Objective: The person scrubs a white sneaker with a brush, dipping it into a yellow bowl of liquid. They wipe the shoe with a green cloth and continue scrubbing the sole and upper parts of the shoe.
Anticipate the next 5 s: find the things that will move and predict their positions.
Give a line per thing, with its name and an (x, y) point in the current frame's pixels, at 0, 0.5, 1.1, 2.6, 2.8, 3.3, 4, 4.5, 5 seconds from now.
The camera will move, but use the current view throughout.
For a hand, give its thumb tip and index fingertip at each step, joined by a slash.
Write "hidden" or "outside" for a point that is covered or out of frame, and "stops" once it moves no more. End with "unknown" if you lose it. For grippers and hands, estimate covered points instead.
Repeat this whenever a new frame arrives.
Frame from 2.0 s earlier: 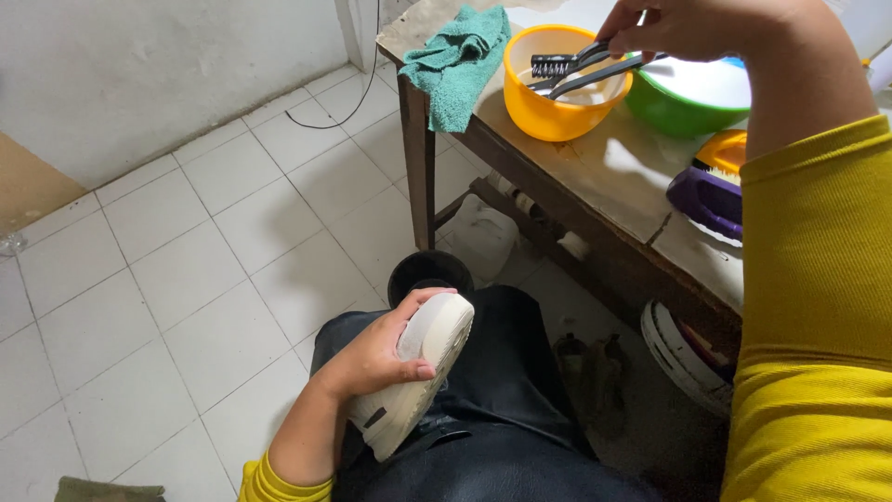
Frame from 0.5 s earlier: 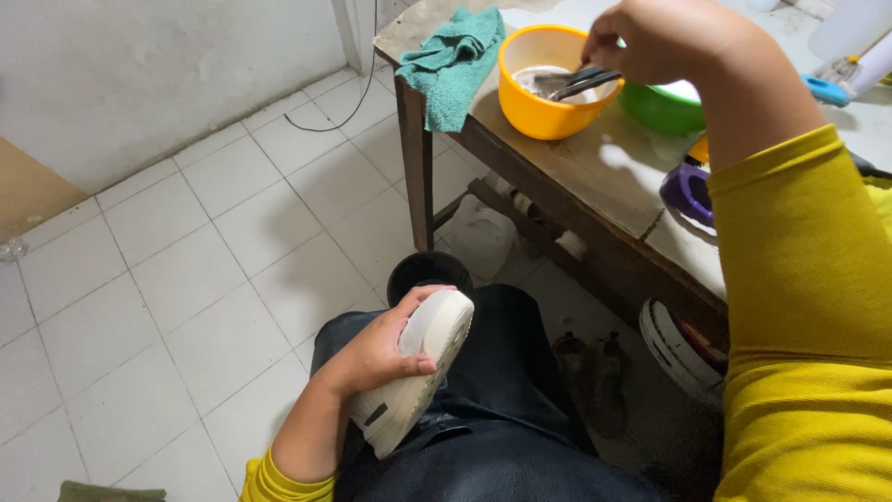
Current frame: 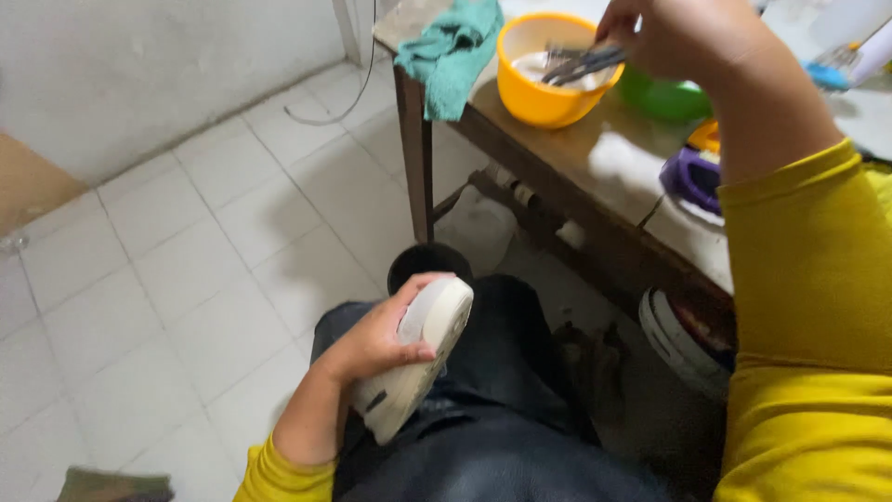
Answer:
white sneaker: (415, 357) (410, 356) (413, 349) (398, 352) stops
slim black scrubbing brush: (592, 64) (566, 159) (529, 291) (495, 283) (501, 263) (498, 252) (496, 289) (500, 256) (503, 264)
left hand: (437, 352)/(451, 277) (435, 358)/(444, 277) (438, 359)/(463, 278) (430, 334)/(436, 288) (429, 332)/(435, 286) (428, 337)/(434, 288) stops
right hand: (612, 28)/(601, 35) (471, 176)/(464, 171) (483, 303)/(501, 298) (467, 283)/(484, 291) (468, 281)/(480, 284) (470, 271)/(488, 279) (467, 288)/(482, 295) (466, 271)/(482, 279) (466, 279)/(485, 287)

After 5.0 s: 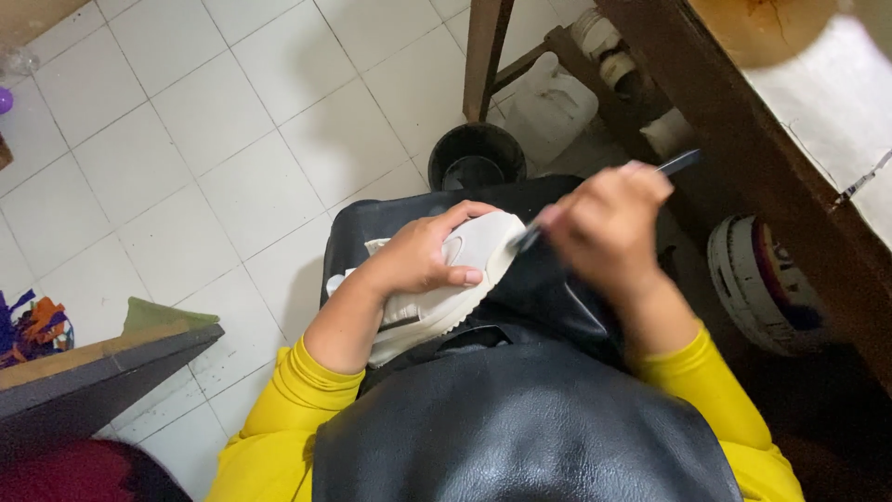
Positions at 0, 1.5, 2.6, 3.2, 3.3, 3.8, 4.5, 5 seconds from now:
white sneaker: (446, 286) (446, 281) (433, 309) (437, 301) (438, 297) (438, 300) (435, 311) (433, 315)
slim black scrubbing brush: (604, 199) (622, 190) (537, 287) (579, 270) (621, 208) (571, 250) (570, 228) (556, 216)
left hand: (485, 283)/(497, 210) (464, 336)/(489, 210) (461, 382)/(469, 293) (464, 371)/(475, 269) (464, 372)/(476, 270) (466, 375)/(480, 274) (457, 378)/(474, 278) (454, 385)/(471, 279)
right hand: (549, 211)/(570, 224) (598, 181)/(604, 191) (510, 302)/(518, 296) (525, 293)/(544, 290) (538, 268)/(558, 271) (518, 277)/(539, 281) (509, 277)/(529, 278) (501, 272)/(523, 274)

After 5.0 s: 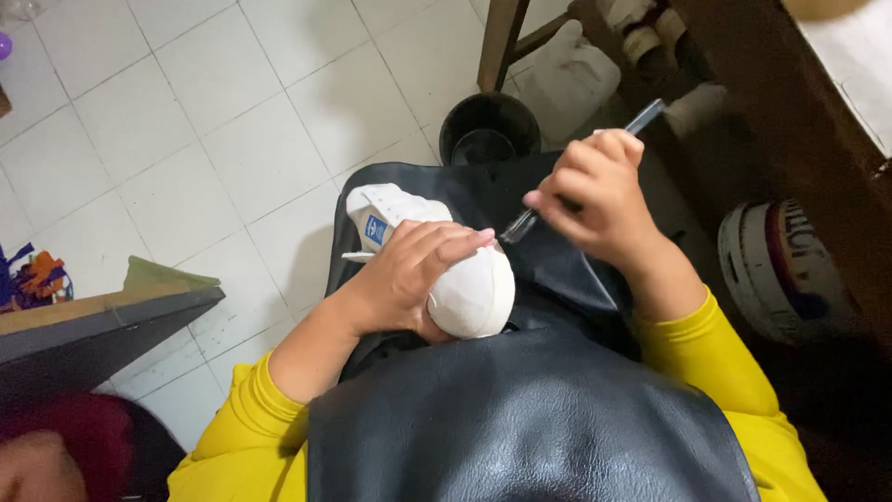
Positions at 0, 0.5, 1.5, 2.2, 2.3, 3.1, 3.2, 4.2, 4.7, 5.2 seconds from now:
white sneaker: (446, 272) (446, 264) (437, 273) (444, 251) (445, 253) (452, 202) (454, 197) (457, 195) (467, 203) (475, 197)
slim black scrubbing brush: (583, 173) (575, 220) (514, 237) (499, 260) (500, 262) (547, 212) (571, 181) (531, 232) (547, 223) (559, 223)
left hand: (464, 344)/(488, 236) (466, 338)/(486, 215) (445, 265)/(450, 218) (470, 262)/(399, 224) (472, 260)/(400, 224) (473, 201)/(465, 203) (471, 203)/(465, 205) (466, 205)/(462, 213) (473, 211)/(469, 221) (482, 228)/(482, 219)
right hand: (521, 229)/(543, 234) (522, 248)/(547, 253) (493, 256)/(503, 261) (481, 269)/(493, 281) (481, 270)/(493, 281) (492, 243)/(516, 240) (500, 229)/(524, 230) (489, 244)/(513, 245) (500, 240)/(526, 243) (505, 255)/(523, 254)

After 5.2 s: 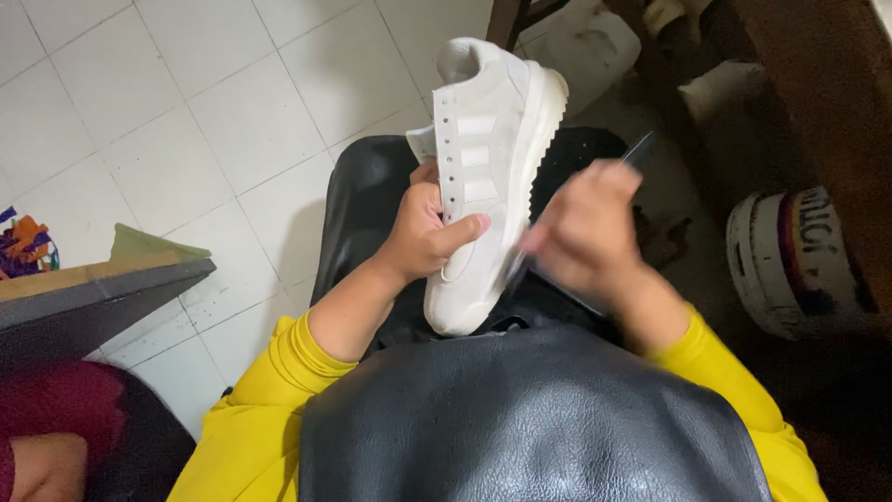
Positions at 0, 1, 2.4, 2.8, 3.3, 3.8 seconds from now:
white sneaker: (484, 181) (489, 183) (490, 183) (484, 191) (495, 185) (511, 181)
slim black scrubbing brush: (576, 215) (595, 191) (595, 181) (583, 194) (649, 149) outside
left hand: (490, 217)/(491, 206) (486, 219)/(489, 215) (489, 219)/(493, 215) (484, 212)/(482, 218) (500, 207)/(489, 214) (502, 192)/(512, 190)
right hand: (514, 247)/(533, 246) (529, 237)/(546, 237) (530, 214)/(556, 223) (513, 221)/(537, 225) (565, 161)/(592, 171) outside

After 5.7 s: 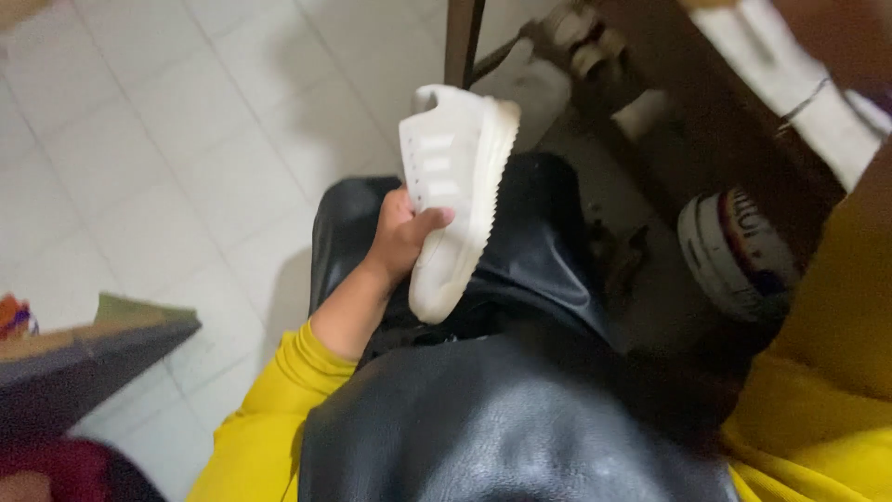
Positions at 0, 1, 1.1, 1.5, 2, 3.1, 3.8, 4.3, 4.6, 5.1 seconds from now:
white sneaker: (454, 195) (456, 234) (457, 233) (465, 230) (468, 233) (484, 247) (474, 260) (467, 258) stops
slim black scrubbing brush: hidden (543, 216) (508, 273) (549, 214) (541, 232) (568, 225) (574, 217) (564, 212) (572, 201) (559, 212)
left hand: (460, 214)/(451, 218) (457, 255)/(452, 261) (455, 258)/(450, 264) (462, 263)/(459, 268) (466, 265)/(460, 271) (474, 280)/(471, 281) (462, 277)/(456, 280) (459, 275)/(453, 280) (450, 276)/(449, 278) (457, 280)/(454, 283)

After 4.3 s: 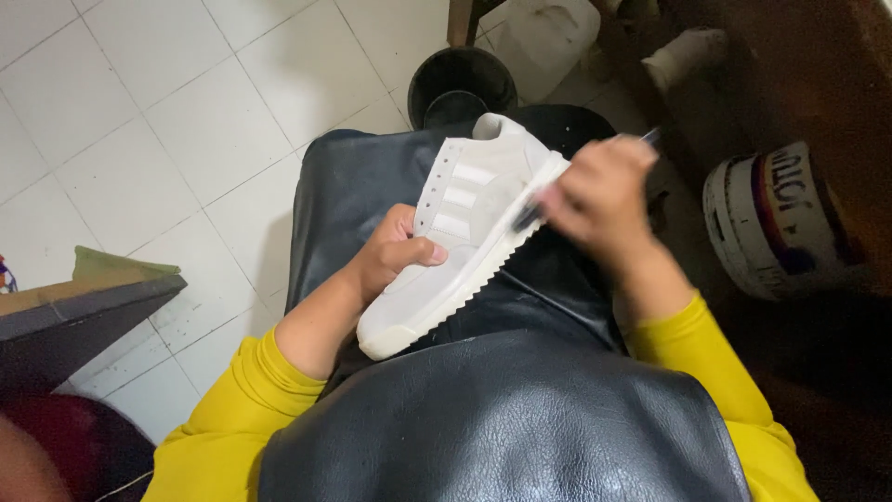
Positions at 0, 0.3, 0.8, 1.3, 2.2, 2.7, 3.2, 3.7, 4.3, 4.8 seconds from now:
slim black scrubbing brush: (585, 179) (596, 164) (578, 178) (571, 187) (585, 195) (586, 204) (610, 174) (614, 180) (581, 207) (623, 162)
right hand: (544, 182)/(574, 198) (545, 174)/(569, 190) (542, 174)/(571, 190) (542, 175)/(566, 187) (556, 189)/(578, 209) (559, 188)/(583, 214) (573, 170)/(594, 200) (558, 181)/(583, 208) (531, 208)/(557, 233) (578, 167)/(597, 195)

